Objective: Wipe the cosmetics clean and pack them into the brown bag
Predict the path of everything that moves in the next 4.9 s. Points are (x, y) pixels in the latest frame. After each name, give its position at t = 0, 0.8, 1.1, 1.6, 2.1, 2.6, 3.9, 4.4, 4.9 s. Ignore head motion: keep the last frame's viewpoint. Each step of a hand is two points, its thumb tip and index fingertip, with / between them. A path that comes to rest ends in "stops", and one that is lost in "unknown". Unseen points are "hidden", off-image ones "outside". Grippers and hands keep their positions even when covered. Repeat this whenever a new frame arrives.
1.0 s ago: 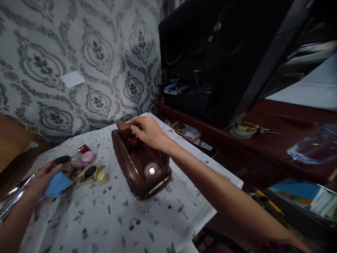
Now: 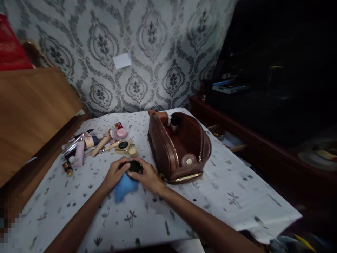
blue cleaning cloth: (125, 187) (127, 187) (122, 187) (124, 185) (122, 190) (119, 183) (144, 184) (166, 169) (169, 170)
green jar with dark lid: (135, 167) (135, 176) (131, 178) (133, 168) (128, 173) (126, 176) (150, 158) (174, 115) hidden
left hand: (131, 162)/(132, 164) (134, 165)/(132, 171) (129, 160)/(126, 172) (122, 160)/(128, 158) (126, 162)/(128, 168) (120, 158)/(124, 167) (138, 153)/(142, 150) (161, 158)/(182, 151) (160, 157)/(180, 150)
right hand: (129, 174)/(130, 160) (134, 179)/(129, 169) (131, 183)/(126, 170) (126, 174)/(130, 165) (125, 180)/(126, 162) (125, 182)/(126, 169) (148, 172)/(148, 146) (169, 119)/(176, 112) (158, 125)/(155, 121)

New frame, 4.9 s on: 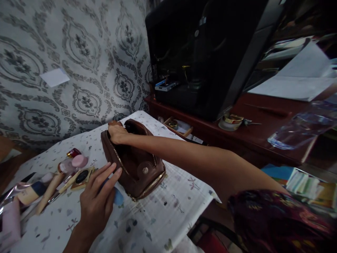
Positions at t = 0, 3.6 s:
right hand: (112, 140)/(109, 137) (119, 152)/(121, 149)

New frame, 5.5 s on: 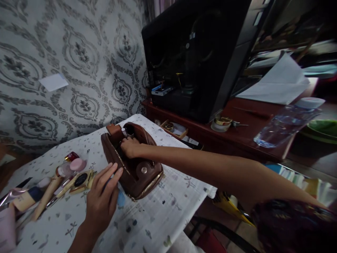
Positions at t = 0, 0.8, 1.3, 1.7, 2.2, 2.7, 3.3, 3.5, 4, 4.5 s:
blue cleaning cloth: (121, 199) (122, 200) (122, 199) (122, 198) (121, 199) (116, 203) (72, 189) (73, 190) (81, 181) (69, 191)
left hand: (115, 183)/(122, 169) (115, 183)/(123, 169) (114, 183)/(123, 169) (115, 183)/(123, 169) (115, 183)/(123, 169) (114, 185)/(120, 169) (63, 168)/(67, 162) (66, 171)/(69, 165) (81, 164)/(81, 160) (80, 166)/(82, 159)
right hand: (124, 151)/(121, 148) (123, 152)/(116, 146) (124, 148)/(121, 145) (125, 156)/(122, 156) (122, 158)/(121, 154) (128, 157)/(128, 155) (120, 149)/(122, 154) (99, 160)/(97, 162) (90, 205)/(87, 210) (94, 199)/(93, 204)

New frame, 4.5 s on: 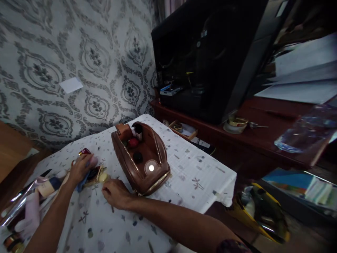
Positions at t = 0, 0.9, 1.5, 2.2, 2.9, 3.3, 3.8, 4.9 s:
blue cleaning cloth: (82, 183) (92, 222) (98, 214) (93, 207) (99, 191) (94, 190) (87, 194) (95, 194)
round pink jar: (93, 161) (98, 192) (99, 194) (100, 197) (104, 193) (100, 198) (95, 201) (101, 201)
left hand: (93, 161)/(93, 155) (99, 194)/(98, 184) (102, 188)/(103, 181) (88, 186)/(89, 179) (102, 189)/(101, 180) (86, 189)/(94, 181) (81, 186)/(87, 184) (90, 189)/(94, 183)
right hand: (104, 192)/(103, 196) (97, 210)/(95, 191) (97, 211)/(97, 196) (95, 215)/(97, 192) (99, 209)/(99, 189) (96, 212)/(97, 194) (95, 211)/(98, 187) (96, 220)/(97, 186)

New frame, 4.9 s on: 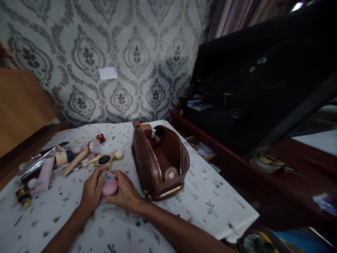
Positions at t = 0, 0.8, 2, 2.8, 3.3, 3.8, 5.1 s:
blue cleaning cloth: (107, 180) (108, 174) (99, 202) (115, 220) (142, 196) hidden (142, 177)
round pink jar: (110, 188) (111, 185) (103, 186) (127, 206) (155, 192) (175, 162) (145, 150)
left hand: (104, 173)/(107, 169) (106, 169)/(111, 170) (100, 168)/(113, 174) (127, 182)/(133, 185) (154, 168)/(157, 175) (145, 161)/(152, 156) (140, 165)/(150, 155)
right hand: (101, 204)/(109, 172) (103, 197)/(108, 178) (107, 192)/(101, 178) (134, 212)/(124, 199) (154, 202)/(152, 181) (171, 173)/(178, 150) (145, 156)/(145, 149)

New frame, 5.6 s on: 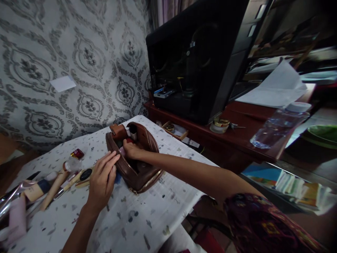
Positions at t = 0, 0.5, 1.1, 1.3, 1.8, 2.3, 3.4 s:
right hand: (124, 157)/(124, 145) (122, 156)/(122, 146) (135, 158)/(132, 153) unknown

